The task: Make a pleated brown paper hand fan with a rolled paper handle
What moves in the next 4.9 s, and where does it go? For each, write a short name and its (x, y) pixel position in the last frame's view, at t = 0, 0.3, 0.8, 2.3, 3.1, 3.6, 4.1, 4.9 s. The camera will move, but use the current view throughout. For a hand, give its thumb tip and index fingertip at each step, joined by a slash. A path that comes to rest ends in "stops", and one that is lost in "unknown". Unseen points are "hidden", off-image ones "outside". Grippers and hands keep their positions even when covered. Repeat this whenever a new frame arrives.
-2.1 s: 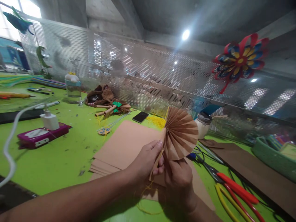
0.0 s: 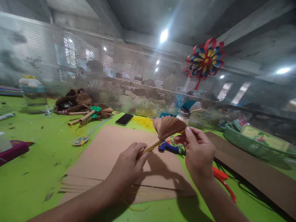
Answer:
pleated brown paper fan with rolled handle: (165, 132) (165, 130) (161, 130) (165, 130) (169, 133) (164, 132) (162, 131) (156, 137)
yellow string: (156, 146) (160, 145) (131, 197) (138, 195) (139, 194) (139, 193) (139, 193) (135, 202)
left hand: (148, 153)/(149, 152) (147, 152)/(148, 150) (146, 150)/(146, 150) (147, 151)/(147, 149) (147, 152)/(147, 150) (144, 150)/(149, 144) (146, 151)/(151, 145) (150, 150)/(155, 154)
right hand: (187, 127)/(187, 129) (187, 126)/(187, 131) (180, 133)/(177, 134) (174, 132)/(174, 133) (173, 140)/(173, 141) (162, 145)/(160, 147) (162, 143)/(162, 146) (157, 155)/(151, 155)

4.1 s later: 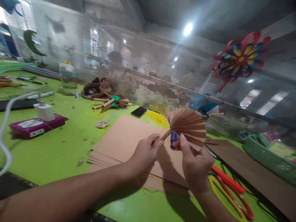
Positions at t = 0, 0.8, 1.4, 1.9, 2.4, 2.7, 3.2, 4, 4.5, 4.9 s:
pleated brown paper fan with rolled handle: (181, 127) (175, 131) (172, 132) (169, 131) (176, 123) (169, 118) (156, 112) (161, 114) (162, 113) (163, 114)
yellow string: (153, 179) (150, 185) (148, 182) (147, 180) (147, 181) (144, 176) (144, 174) (146, 172) stops
left hand: (162, 143)/(166, 138) (167, 143)/(171, 148) (170, 145)/(162, 154) (168, 145)/(165, 150) (164, 150)/(165, 147) (163, 139)/(160, 140) (154, 130)/(154, 132) (165, 137)/(160, 136) (164, 137)/(162, 139) unknown
right hand: (181, 139)/(179, 141) (173, 149)/(168, 147) (173, 152)/(167, 142) (170, 154)/(166, 142) (182, 140)/(177, 141) (182, 137)/(177, 142) (173, 159)/(174, 167) (149, 157)/(149, 168) (152, 156)/(151, 166) (148, 159)/(147, 163)

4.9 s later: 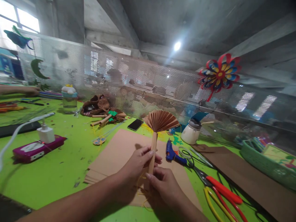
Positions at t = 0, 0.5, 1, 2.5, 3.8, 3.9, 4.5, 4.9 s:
pleated brown paper fan with rolled handle: (156, 129) (155, 128) (148, 128) (154, 129) stops
right hand: (143, 174)/(143, 178) (146, 176)/(148, 182) (149, 174)/(152, 175) (148, 177)/(150, 184) (160, 161)/(158, 164) (159, 159)/(158, 158) (157, 164)/(153, 162) (160, 162)/(157, 164)

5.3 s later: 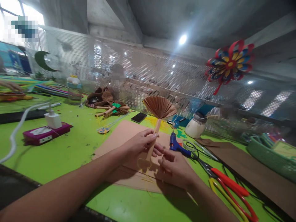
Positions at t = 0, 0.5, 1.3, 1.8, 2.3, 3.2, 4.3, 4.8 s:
pleated brown paper fan with rolled handle: (159, 115) (148, 106) (152, 123) (150, 130) (154, 113) (190, 120) (168, 124) (153, 124)
yellow string: (148, 176) (151, 177) (199, 175) (178, 194) (139, 180) (155, 176) (150, 168) (161, 184)
left hand: (160, 136)/(158, 140) (152, 128)/(148, 130) (152, 152)/(152, 149) (153, 146)/(151, 149) (153, 137)/(151, 138) (160, 155)/(161, 159) (143, 119)/(156, 126) (170, 140)/(168, 145)
right hand: (157, 161)/(155, 159) (166, 150)/(165, 158) unknown

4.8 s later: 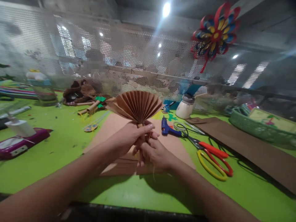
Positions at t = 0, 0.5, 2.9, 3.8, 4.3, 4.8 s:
pleated brown paper fan with rolled handle: (138, 115) (129, 103) (132, 112) (132, 113) (130, 112) (127, 110)
yellow string: (152, 170) (152, 184) (148, 167) (147, 168) (146, 167) (144, 166)
large dark brown paper sheet: (245, 147) (245, 147) (270, 119) (259, 151) (261, 150) (246, 145)
left hand: (157, 128)/(156, 133) (147, 108)/(145, 115) (143, 129)/(138, 130) (141, 126)/(138, 130) unknown
right hand: (134, 143)/(136, 149) (141, 144)/(145, 157) outside (211, 138)/(211, 140) (221, 143)/(221, 139) (231, 139)/(231, 139)

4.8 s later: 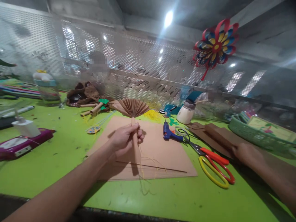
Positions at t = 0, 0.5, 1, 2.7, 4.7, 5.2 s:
pleated brown paper fan with rolled handle: (132, 113) (135, 115) (139, 119) hidden hidden (131, 129)
yellow string: (148, 170) (148, 172) (146, 172) hidden hidden (115, 163)
large dark brown paper sheet: (245, 151) (256, 134) (252, 151) hidden (260, 162) (260, 162)
small tan paper piece: (226, 140) (226, 140) hidden hidden (167, 162) (172, 158)
left hand: (141, 126)/(139, 130) (142, 129)/(143, 129) (144, 133)/(145, 133) unknown
right hand: (230, 145)/(230, 145) (266, 139)/(270, 141) (224, 142)/(223, 137) unknown

